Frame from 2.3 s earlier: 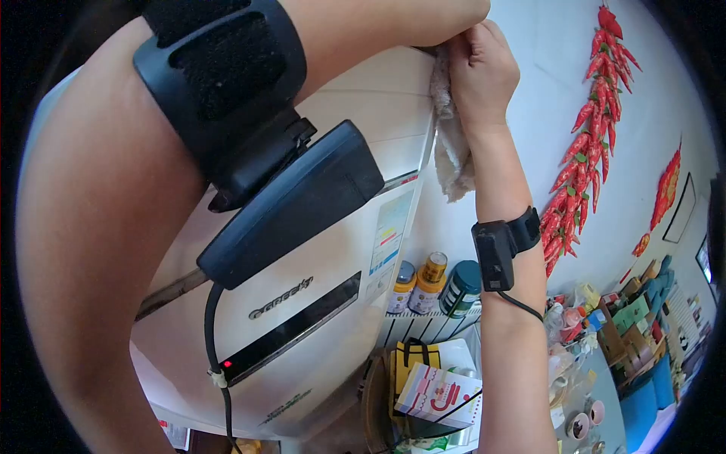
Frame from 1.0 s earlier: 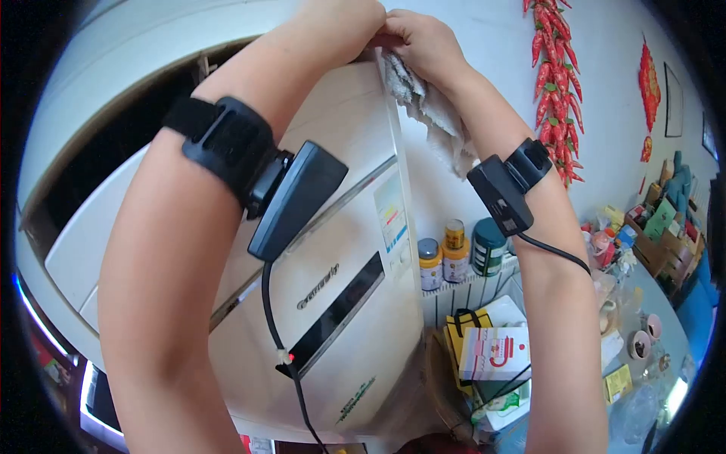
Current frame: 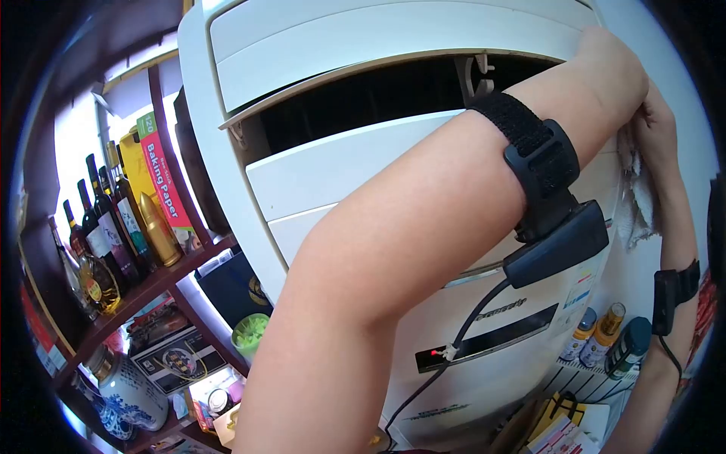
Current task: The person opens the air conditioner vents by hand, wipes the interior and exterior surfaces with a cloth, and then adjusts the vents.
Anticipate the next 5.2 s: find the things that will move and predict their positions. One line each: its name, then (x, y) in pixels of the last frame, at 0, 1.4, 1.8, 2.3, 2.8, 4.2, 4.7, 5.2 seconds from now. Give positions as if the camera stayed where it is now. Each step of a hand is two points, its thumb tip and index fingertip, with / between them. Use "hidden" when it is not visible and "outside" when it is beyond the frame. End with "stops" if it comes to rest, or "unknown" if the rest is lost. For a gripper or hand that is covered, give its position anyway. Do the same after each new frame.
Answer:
white cleaning cloth: (635, 191) (643, 198) (640, 198) (632, 199) (635, 193) (631, 197) (611, 201) (598, 201)
white air conditioner vent slat: (391, 60) (464, 51) (471, 57) (459, 57) hidden (412, 65) (415, 70) (390, 67)
left hand: (615, 101)/(609, 95) (609, 85)/(606, 85) (606, 89)/(602, 88) (597, 83)/(590, 77) (565, 87)/(584, 74) (225, 133)/(225, 124) (227, 131)/(227, 122) (222, 129)/(218, 124)
right hand: (631, 94)/(624, 68) (619, 96)/(617, 88) (617, 97)/(617, 91) (618, 95)/(615, 79) (618, 90)/(621, 83) (619, 95)/(618, 82) (570, 88)/(574, 75) (557, 72)/(559, 67)

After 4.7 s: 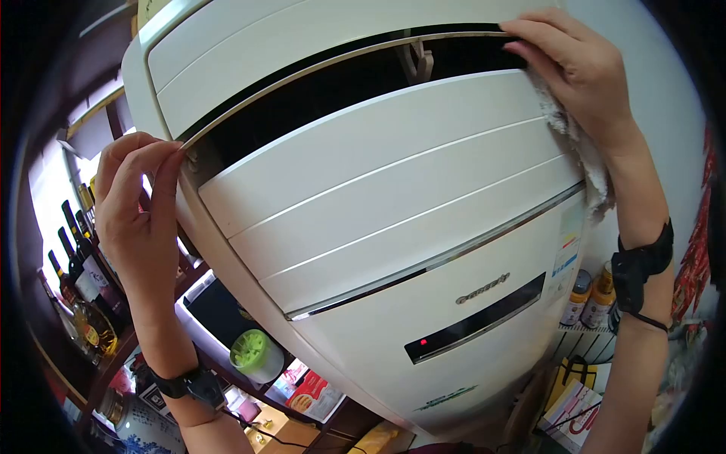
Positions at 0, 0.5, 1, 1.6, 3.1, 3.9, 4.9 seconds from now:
white cleaning cloth: (583, 157) (568, 159) (560, 154) (536, 163) (527, 182) (525, 176) (370, 241)
white air conditioner vent slat: (340, 57) (316, 60) (304, 66) (290, 72) (310, 74) (294, 77) (214, 127)
right hand: (518, 47)/(520, 31) (502, 33)/(503, 27) (497, 34)/(497, 25) (454, 40)/(446, 26) (465, 43)/(452, 35) (480, 51)/(461, 29) (243, 121)/(236, 115)

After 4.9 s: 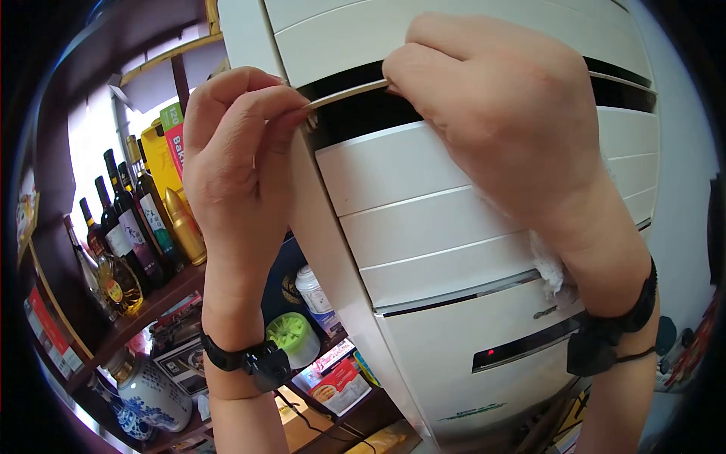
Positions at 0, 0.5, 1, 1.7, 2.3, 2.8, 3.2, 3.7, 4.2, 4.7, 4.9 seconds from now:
white cleaning cloth: (544, 250) (543, 250) (546, 251) (553, 245) (589, 159) (575, 167) (586, 177) (595, 185) (600, 189) (628, 271) (634, 245)
white air conditioner vent slat: (369, 87) (366, 86) (371, 86) (573, 71) (535, 65) (535, 65) (543, 71) (545, 69) (550, 66) (516, 78) (535, 73)
left hand: (287, 111)/(295, 98) (288, 110)/(294, 100) (293, 114)/(294, 104) (284, 108)/(295, 97) (282, 119)/(291, 93) (287, 122)/(295, 104) (288, 122)/(294, 100) (286, 121)/(301, 93) (280, 123)/(298, 90) (319, 123)/(324, 86) (346, 122)/(334, 81)
right hand: (416, 91)/(417, 81) (404, 85)/(408, 74) (421, 87)/(422, 74) (434, 81)/(429, 82) (406, 96)/(413, 93) (415, 100)/(415, 101) (459, 115)/(459, 118) (477, 109)/(479, 106) (480, 111)/(485, 111) (585, 146)/(604, 113) (588, 129)/(607, 82)

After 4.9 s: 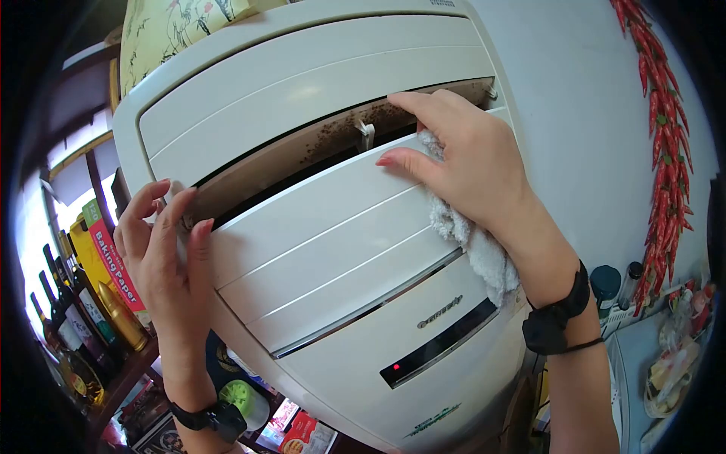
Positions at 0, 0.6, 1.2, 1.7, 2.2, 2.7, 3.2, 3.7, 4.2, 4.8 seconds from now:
white cleaning cloth: (472, 238) (473, 235) (468, 234) (453, 247) (293, 372) (350, 380) (337, 196) (294, 289) (383, 76) (432, 51)
white air conditioner vent slat: (323, 138) (325, 136) (316, 149) (306, 155) stops
left hand: (201, 221)/(188, 193) (218, 217)/(190, 213) (222, 222)/(175, 187) (278, 334)/(206, 276) (275, 364)/(250, 321) (311, 393)/(305, 364) (285, 380)/(224, 351) (287, 388)/(232, 352) (243, 308)/(212, 245) unknown
right hand: (392, 160)/(406, 109) (377, 161)/(398, 119) (400, 154)/(409, 128) (441, 137)/(431, 135) (361, 342)/(340, 245) (411, 353)/(389, 296) (308, 133)/(334, 99) (309, 298)/(294, 249) (335, 97)/(362, 79) (405, 40)/(412, 30)

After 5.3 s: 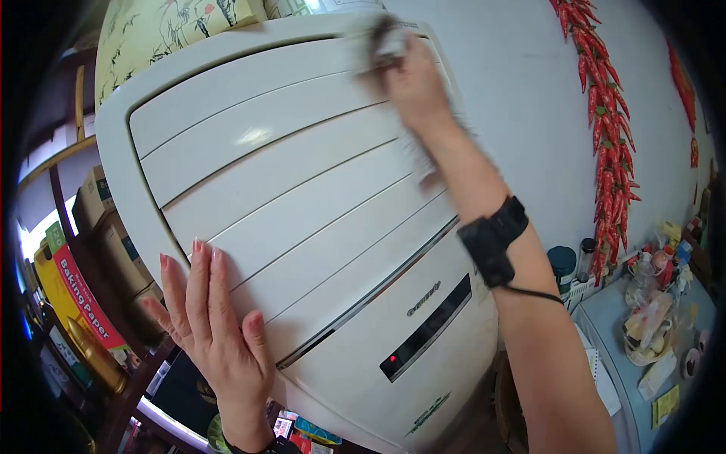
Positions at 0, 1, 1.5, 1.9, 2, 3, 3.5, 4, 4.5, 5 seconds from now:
white cleaning cloth: (391, 74) (446, 95) (251, 256) (473, 124) (452, 155) (431, 252) (348, 328) (427, 284) (452, 255) (365, 357)
right hand: (388, 59)/(391, 38) (433, 97)/(435, 80) (281, 251)/(252, 220) (450, 132)/(451, 119) (439, 167)/(435, 152) (440, 226)/(427, 220) (356, 317)/(339, 308) (431, 266)/(427, 254) (447, 251)/(440, 234) (348, 358)/(335, 353)

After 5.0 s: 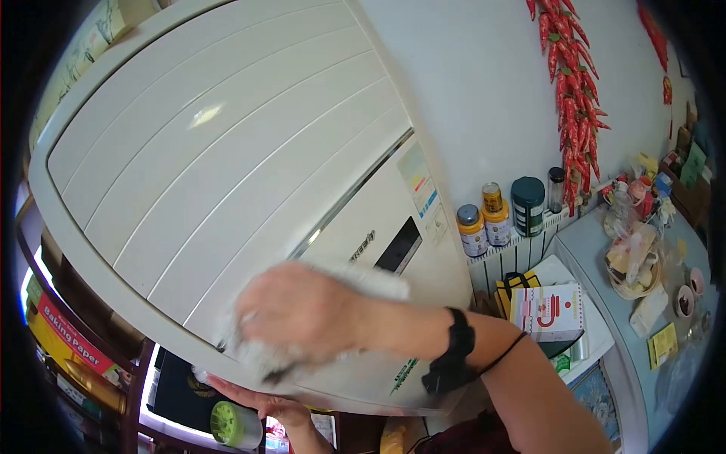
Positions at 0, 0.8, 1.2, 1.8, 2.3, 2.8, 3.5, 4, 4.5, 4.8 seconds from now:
white cleaning cloth: (289, 329) (313, 291) (280, 350) (436, 159) (420, 284) (459, 305) (405, 338) (448, 314) (447, 311) (437, 311)
left hand: (256, 421)/(208, 379) (260, 417)/(206, 377) (262, 420)/(207, 378) (269, 413)/(211, 377) (437, 365)/(414, 333) (393, 337)/(396, 326) (372, 324)/(387, 312) (305, 306)/(252, 270) (284, 316)/(237, 284) (269, 309)/(223, 277)
right hand: (272, 332)/(257, 329) (300, 280)/(290, 268) (273, 339)/(254, 333) (440, 153)/(434, 126) (447, 248)/(418, 242) (448, 257)/(438, 253) (436, 346)/(430, 293) (448, 291)/(438, 290) (449, 282)/(438, 282) (440, 284)/(431, 286)

